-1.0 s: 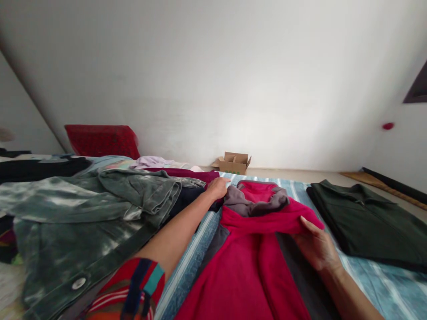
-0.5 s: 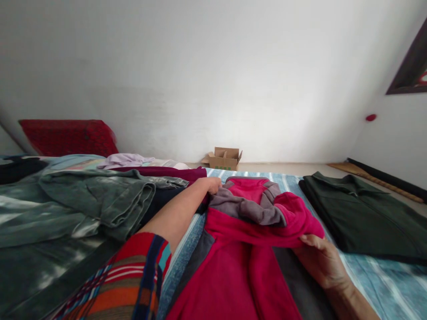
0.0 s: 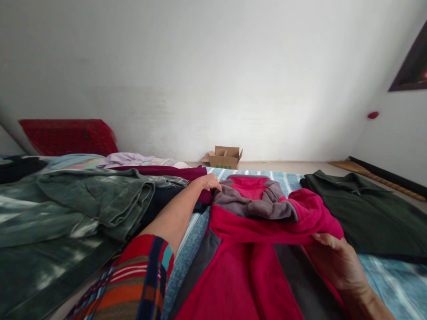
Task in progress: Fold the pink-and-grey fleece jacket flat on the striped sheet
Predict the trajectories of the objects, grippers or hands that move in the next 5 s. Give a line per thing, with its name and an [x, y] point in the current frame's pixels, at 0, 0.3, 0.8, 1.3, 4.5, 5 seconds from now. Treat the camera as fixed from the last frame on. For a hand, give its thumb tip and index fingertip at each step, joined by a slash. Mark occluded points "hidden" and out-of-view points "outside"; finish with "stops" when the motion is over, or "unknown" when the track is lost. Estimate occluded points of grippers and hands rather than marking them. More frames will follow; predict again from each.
pink-and-grey fleece jacket: [252, 262] [253, 263] [253, 264] [252, 263] [281, 278] [298, 313]
right hand: [313, 234]/[307, 213] [313, 228]/[309, 209] [323, 226]/[322, 204] [321, 226]/[320, 205] [323, 187]/[319, 189] [338, 273]/[346, 283]

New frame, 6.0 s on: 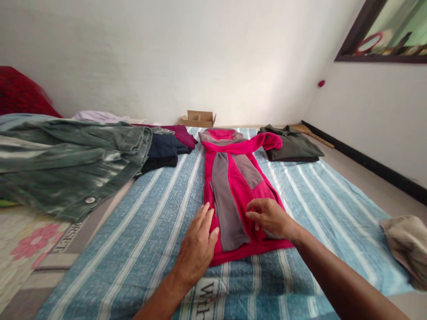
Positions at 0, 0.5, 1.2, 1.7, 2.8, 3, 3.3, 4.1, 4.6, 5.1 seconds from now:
pink-and-grey fleece jacket: [236, 180] [232, 181] [233, 178] [232, 174] [231, 174] [231, 174] [231, 174] [231, 174] [227, 172] [225, 174]
left hand: [215, 228]/[215, 209] [213, 237]/[215, 215] [229, 196]/[216, 182] [230, 198]/[218, 184] [228, 200]/[216, 185] [227, 200]/[216, 185] [227, 200]/[218, 187] [231, 209]/[225, 196] [225, 181]/[221, 171] [220, 180]/[226, 172]
right hand: [247, 214]/[246, 217] [243, 237]/[241, 226] [247, 240]/[238, 223] [241, 242]/[235, 233] [240, 200]/[250, 186] [241, 199]/[250, 186] [242, 200]/[250, 187] [246, 206]/[252, 194] [207, 156]/[208, 158] [198, 160]/[198, 167]

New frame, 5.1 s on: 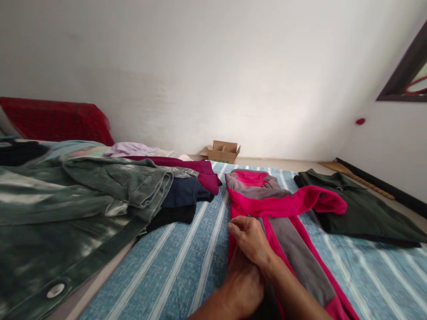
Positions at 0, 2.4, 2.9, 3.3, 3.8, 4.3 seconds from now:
pink-and-grey fleece jacket: [267, 247] [279, 246] [278, 246] [279, 247] [275, 246] [268, 246]
right hand: [232, 225]/[231, 234] [245, 176]/[249, 181] [272, 192]/[277, 194] [289, 196]/[288, 197] [279, 198]/[277, 198] [248, 226]/[250, 210]

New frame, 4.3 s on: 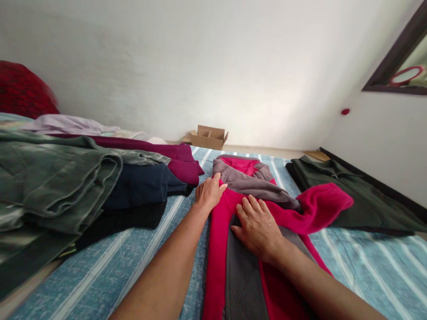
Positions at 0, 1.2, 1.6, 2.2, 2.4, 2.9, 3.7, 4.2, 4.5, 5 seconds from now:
pink-and-grey fleece jacket: [258, 247] [260, 252] [257, 249] [259, 252] [260, 250] [264, 252] [250, 245] [262, 250] [257, 248] [263, 255]
left hand: [226, 185]/[221, 176] [239, 195]/[235, 186] [240, 190]/[236, 186] [246, 190]/[235, 184] [247, 192]/[236, 184] [246, 192]/[239, 185] [246, 191]/[240, 184] [246, 190]/[238, 182] stops
right hand: [234, 227]/[237, 206] [319, 198]/[329, 222] [324, 197]/[331, 215] [337, 240]/[335, 233] [365, 235]/[358, 232] outside/[412, 273] outside/[412, 307] outside/[422, 274] [418, 280]/[402, 269] outside

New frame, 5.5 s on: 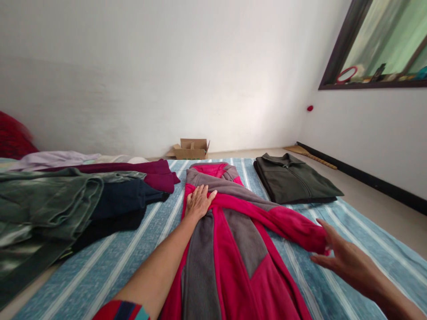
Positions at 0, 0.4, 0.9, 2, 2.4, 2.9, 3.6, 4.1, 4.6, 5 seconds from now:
pink-and-grey fleece jacket: [222, 238] [222, 239] [223, 241] [222, 245] stops
left hand: [214, 193]/[206, 187] [213, 192]/[207, 187] [210, 190]/[205, 185] [207, 208]/[211, 209] [204, 212]/[209, 212] [206, 211]/[210, 213] [205, 216]/[212, 214] [203, 219]/[210, 216] [201, 220]/[205, 217] [200, 220]/[203, 216]
right hand: [316, 250]/[316, 224] [321, 226]/[323, 214] [317, 225]/[322, 214] [317, 224]/[321, 215] [320, 224]/[323, 214] [320, 225]/[322, 215] [320, 235]/[317, 229] [316, 249]/[321, 256] [293, 242]/[292, 235] [220, 216]/[220, 219]

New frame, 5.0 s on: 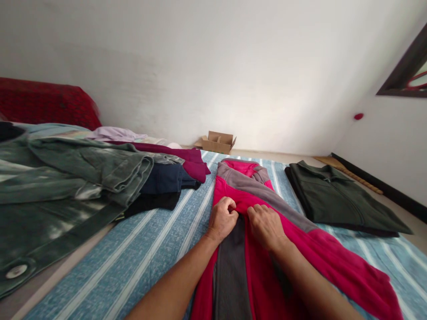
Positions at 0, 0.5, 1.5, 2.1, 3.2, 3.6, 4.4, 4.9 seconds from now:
pink-and-grey fleece jacket: [252, 247] [252, 247] [251, 248] [250, 245] [248, 240] stops
left hand: [231, 213]/[235, 210] [231, 212]/[236, 208] [232, 214]/[234, 214] [231, 216]/[233, 213] [261, 200]/[249, 187] [263, 202]/[250, 188] [264, 195]/[255, 186] [265, 196]/[255, 186]
right hand: [252, 215]/[251, 217] [260, 214]/[254, 214] [251, 216]/[250, 219] [248, 219]/[246, 215] [259, 224]/[255, 226] [274, 238]/[269, 225] [349, 233]/[352, 234] [357, 250]/[358, 259]

